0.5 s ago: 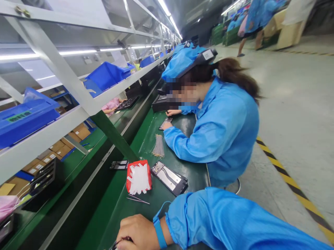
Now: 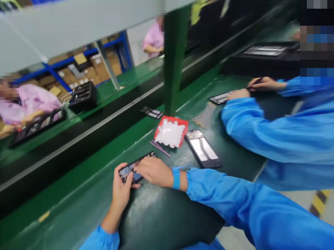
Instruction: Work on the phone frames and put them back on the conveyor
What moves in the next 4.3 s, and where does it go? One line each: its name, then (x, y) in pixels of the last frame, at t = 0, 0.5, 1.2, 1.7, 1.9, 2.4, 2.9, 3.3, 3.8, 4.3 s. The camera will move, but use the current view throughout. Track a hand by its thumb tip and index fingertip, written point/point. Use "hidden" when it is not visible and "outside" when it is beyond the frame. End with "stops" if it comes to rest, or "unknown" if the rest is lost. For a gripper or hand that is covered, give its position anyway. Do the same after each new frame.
black phone frame with flex cable: (136, 169) (135, 173) (135, 174) (129, 167) (130, 166) (133, 165) (135, 167) (137, 168) (131, 173) (134, 183)
left hand: (132, 171)/(125, 165) (136, 176)/(130, 166) (133, 174)/(130, 167) (123, 168)/(119, 164) (123, 169)/(119, 165) (128, 171)/(120, 167) (132, 175)/(124, 169) (133, 176)/(125, 171) (126, 170)/(121, 169) (134, 173)/(128, 165)
right hand: (137, 173)/(134, 172) (139, 174)/(137, 173) (138, 175)/(135, 173) (143, 160)/(138, 154) (145, 158)/(141, 150) (140, 161)/(139, 148) (133, 169)/(139, 150) (134, 171)/(138, 153) (137, 177)/(132, 162) (136, 176)/(135, 165)

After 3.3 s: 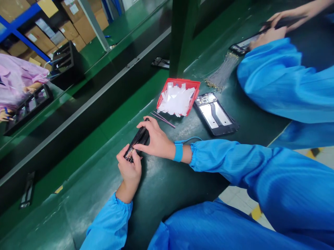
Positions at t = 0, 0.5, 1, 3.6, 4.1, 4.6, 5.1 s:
black phone frame with flex cable: (138, 142) (132, 148) (137, 157) (146, 160) (137, 152) (141, 151) (145, 149)
left hand: (135, 151)/(126, 147) (127, 146)/(121, 145) (135, 148)/(128, 141) (133, 151)/(129, 145) (127, 150)/(128, 143) (132, 152)/(131, 142) (140, 153)/(133, 144)
right hand: (135, 146)/(137, 127) (139, 151)/(132, 137) (138, 150)/(135, 140) (135, 154)/(135, 153) (139, 150)/(134, 148) (140, 149)/(141, 150) (139, 150)/(140, 149)

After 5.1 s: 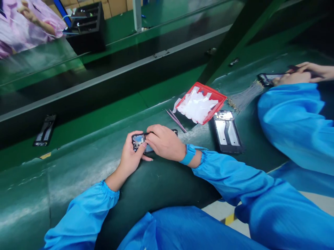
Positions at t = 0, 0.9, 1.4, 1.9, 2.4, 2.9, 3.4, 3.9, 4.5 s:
black phone frame with flex cable: (152, 141) (150, 140) (150, 141) (148, 141) (146, 140) (146, 141) (145, 142) (143, 139) (144, 155)
metal tweezers: (176, 121) (176, 121) (176, 121) (176, 121) (176, 121) (176, 121) (176, 121) (176, 121) (162, 132)
left hand: (148, 142)/(141, 132) (145, 143)/(139, 132) (144, 142)/(138, 133) (144, 141)/(137, 132) (140, 138)/(133, 132) (141, 143)/(134, 136) (142, 143)/(134, 136) (139, 139)/(132, 132) (136, 138)/(137, 137)
right hand: (147, 139)/(146, 139) (148, 141)/(144, 141) (147, 143)/(144, 141) (146, 141)/(144, 140) (149, 138)/(147, 130) (147, 137)/(151, 134) (146, 139)/(149, 134) (146, 137)/(147, 130) (161, 130)/(156, 123)

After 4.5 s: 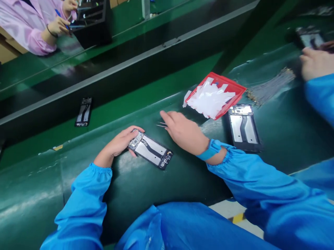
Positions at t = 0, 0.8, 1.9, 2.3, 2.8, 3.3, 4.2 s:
black phone frame with flex cable: (150, 150) (151, 153) (151, 158) (151, 153) (151, 154) (151, 155) (150, 143)
metal tweezers: (170, 127) (160, 139) (160, 142) (176, 118) (179, 118) stops
left hand: (142, 132)/(144, 132) (146, 141)/(147, 136) (146, 145)/(147, 140) (146, 141)/(147, 136) (145, 144)/(147, 138) (144, 143)/(147, 138) (143, 133)/(140, 129)
right hand: (168, 125)/(163, 118) (156, 139)/(153, 139) (151, 143)/(148, 143) (170, 121)/(166, 119) (154, 149)/(147, 147) (155, 147)/(145, 146) (154, 140)/(149, 133)

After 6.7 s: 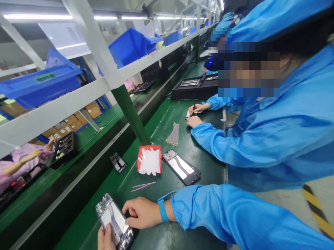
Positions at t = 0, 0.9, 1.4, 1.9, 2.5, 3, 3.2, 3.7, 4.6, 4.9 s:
black phone frame with flex cable: (115, 222) (117, 216) (117, 216) (116, 218) (128, 221) (132, 222) (133, 222) (133, 224) (124, 218) (125, 216)
white backing strip: hidden (140, 235) (141, 181) hidden hidden hidden hidden hidden hidden hidden
left hand: (108, 218)/(108, 218) (118, 226)/(118, 216) (117, 225)/(115, 215) (112, 226)/(113, 216) (122, 229)/(116, 216) (128, 226)/(120, 215) (129, 226)/(123, 218) (129, 226)/(125, 217) (113, 224)/(110, 220) (116, 227)/(112, 221)
right hand: (125, 226)/(122, 216) (132, 227)/(132, 226) (143, 176)/(144, 176) (134, 244)/outside (131, 218)/(129, 222) (131, 224)/(127, 223) (133, 225)/(130, 224) (133, 224)/(129, 225) (137, 202)/(129, 193) (134, 204)/(129, 191)

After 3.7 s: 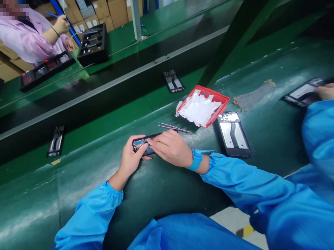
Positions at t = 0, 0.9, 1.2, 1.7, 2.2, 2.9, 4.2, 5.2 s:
black phone frame with flex cable: (151, 144) (143, 136) (145, 135) (150, 140) (144, 143) (147, 142) (148, 158) (124, 119)
left hand: (148, 144)/(143, 137) (133, 136)/(129, 131) (136, 139)/(131, 133) (145, 148)/(138, 140) (142, 145)/(134, 139) (133, 137)/(133, 129) (151, 148)/(147, 143) (119, 124)/(118, 119)
right hand: (152, 146)/(147, 144) (160, 132)/(156, 121) (157, 133)/(157, 120) (147, 142)/(156, 124) (148, 141)/(153, 124) (154, 140)/(147, 135) (153, 149)/(150, 147) (147, 140)/(145, 134)

